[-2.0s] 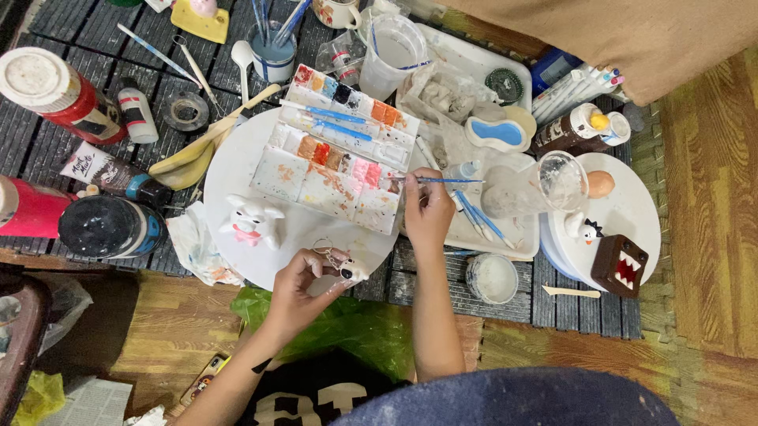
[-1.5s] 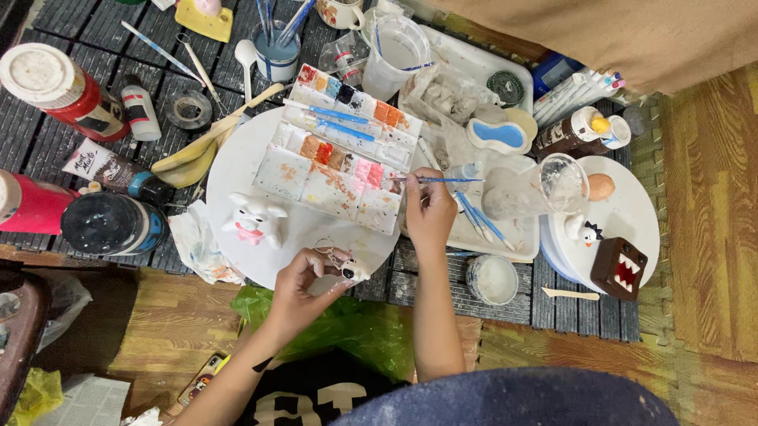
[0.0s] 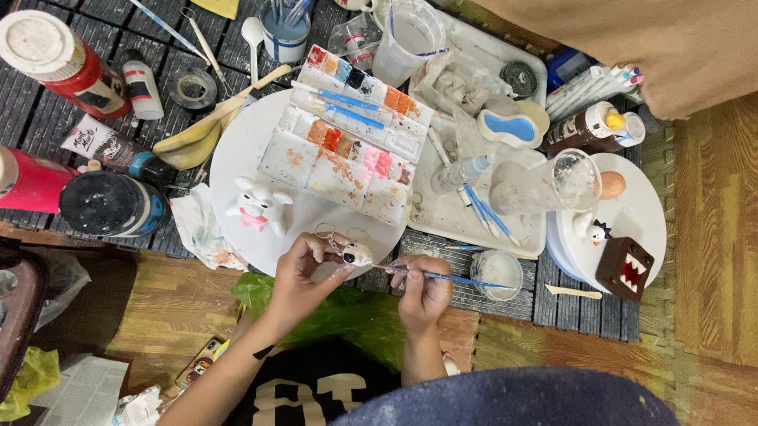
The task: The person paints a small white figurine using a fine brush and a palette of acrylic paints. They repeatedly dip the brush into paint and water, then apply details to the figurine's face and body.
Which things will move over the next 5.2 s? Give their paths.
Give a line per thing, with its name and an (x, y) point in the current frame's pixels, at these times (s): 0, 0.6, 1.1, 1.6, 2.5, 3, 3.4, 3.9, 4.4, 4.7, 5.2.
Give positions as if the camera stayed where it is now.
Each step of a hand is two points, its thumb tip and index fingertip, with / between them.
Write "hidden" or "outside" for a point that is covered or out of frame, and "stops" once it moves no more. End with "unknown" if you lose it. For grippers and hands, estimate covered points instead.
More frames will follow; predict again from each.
fine blue paintbrush: (443, 277) (442, 281) (445, 282) (434, 299) (436, 295) (437, 295) (434, 294) (439, 294) (444, 292) (453, 283) (439, 288)
right hand: (415, 269)/(415, 264) (414, 271)/(414, 267) (425, 276)/(424, 271) (403, 285)/(409, 280) (406, 281)/(411, 277) (410, 284)/(413, 276) (408, 283)/(411, 275) (414, 282)/(416, 275) (423, 282)/(425, 275) (432, 278)/(435, 271) (410, 280)/(417, 272)

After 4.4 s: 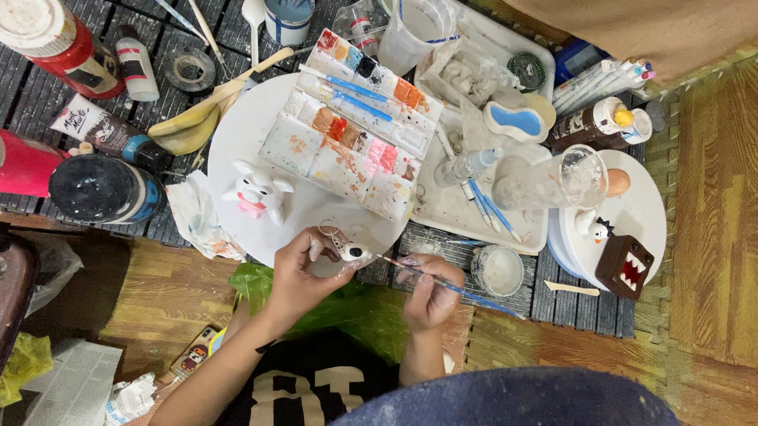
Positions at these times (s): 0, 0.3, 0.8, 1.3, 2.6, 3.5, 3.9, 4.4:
small white figurine with key ring: (354, 252) (350, 252) (350, 252) (351, 253) (350, 250) (349, 260) (354, 258) (373, 254)
fine blue paintbrush: (448, 285) (457, 276) (443, 280) (440, 277) (456, 273) (418, 286) (409, 261) (425, 255)
left hand: (352, 266)/(318, 259) (347, 263)/(322, 252) (345, 261)/(311, 255) (346, 261)/(312, 254) (345, 265)/(311, 258) (324, 284)/(308, 291) (342, 274)/(311, 284) (348, 278)/(340, 248)
right hand: (426, 274)/(429, 267) (436, 270)/(438, 263) (413, 271)/(420, 264) (413, 268)/(418, 262) (436, 263)/(440, 257) (402, 268)/(399, 263) (373, 259)/(391, 242) (383, 257)/(407, 235)

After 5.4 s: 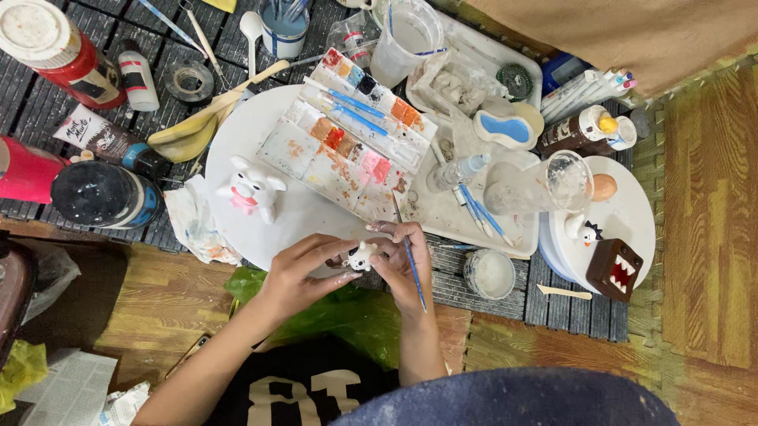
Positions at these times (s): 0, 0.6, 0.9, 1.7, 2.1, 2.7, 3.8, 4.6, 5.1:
small white figurine with key ring: (360, 257) (346, 246) (349, 246) (345, 242) (343, 243) (346, 243) stops
fine blue paintbrush: (410, 253) (473, 232) (469, 191) (441, 220) (436, 226) (456, 255) (423, 286) stops
left hand: (352, 277)/(353, 240) (338, 266)/(339, 231) (341, 266)/(341, 231) (340, 262)/(335, 226) (339, 263)/(334, 226) (341, 264)/(338, 228) (343, 270)/(340, 235) stops
right hand: (372, 259)/(395, 240) (466, 213)/(452, 199) (447, 178)/(452, 181) (421, 213)/(428, 208) (418, 218)/(424, 212) (428, 243)/(430, 237) (395, 273)/(401, 269) stops

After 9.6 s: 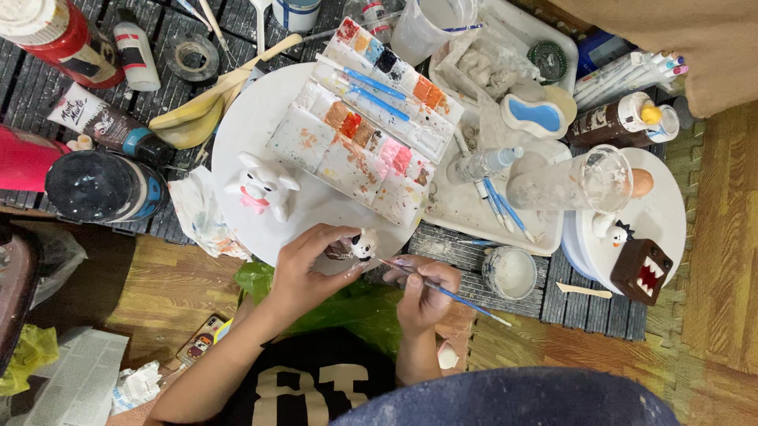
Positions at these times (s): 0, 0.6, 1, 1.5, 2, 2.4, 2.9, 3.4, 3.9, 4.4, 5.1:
small white figurine with key ring: (364, 244) (363, 244) (363, 244) (366, 252) (367, 275) stops
fine blue paintbrush: (443, 291) (438, 288) (439, 289) (449, 249) (373, 190) (341, 194) (335, 199) (338, 199) (344, 199) (336, 201) (347, 199)
left hand: (359, 266)/(356, 231) (359, 266)/(355, 231) (359, 266)/(356, 231) (357, 274)/(366, 236) (350, 295)/(368, 259) stops
right hand: (415, 275)/(427, 269) (408, 273)/(419, 267) (410, 275)/(421, 268) (442, 249)/(431, 248) (356, 227)/(362, 232) (338, 232)/(349, 239) (334, 238)/(342, 244) (336, 239)/(347, 246) (341, 228)/(348, 241) (339, 239)/(345, 248) (342, 230)/(350, 240)

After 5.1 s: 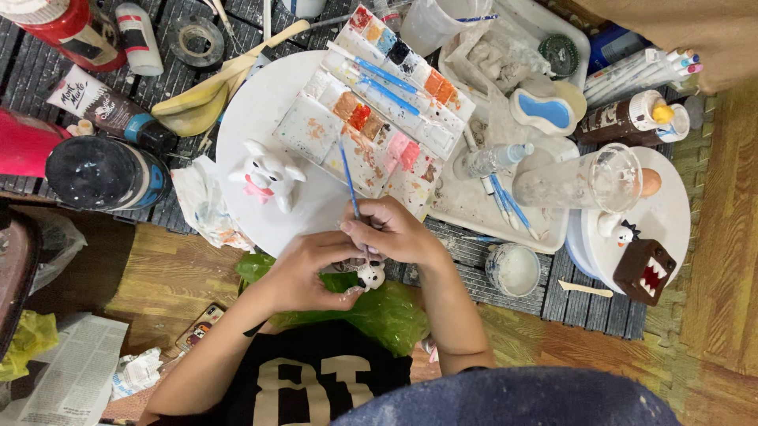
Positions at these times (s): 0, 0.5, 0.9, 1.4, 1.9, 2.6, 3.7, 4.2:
small white figurine with key ring: (371, 275) (368, 265) (362, 252) (353, 237) (361, 240) stops
fine blue paintbrush: (353, 195) (456, 199) (473, 284) (408, 314) (407, 322) (403, 325) (400, 329) (408, 321)
left hand: (354, 294)/(368, 258) (355, 290)/(372, 253) (354, 274)/(358, 237) (354, 258)/(340, 225) (374, 263)/(342, 234) stops
right hand: (348, 227)/(355, 236) (439, 205)/(432, 216) (441, 263)/(439, 268) (373, 292)/(388, 285) (373, 287)/(391, 285) (370, 281)/(387, 282) (366, 279)/(385, 282) (376, 282)/(393, 284)

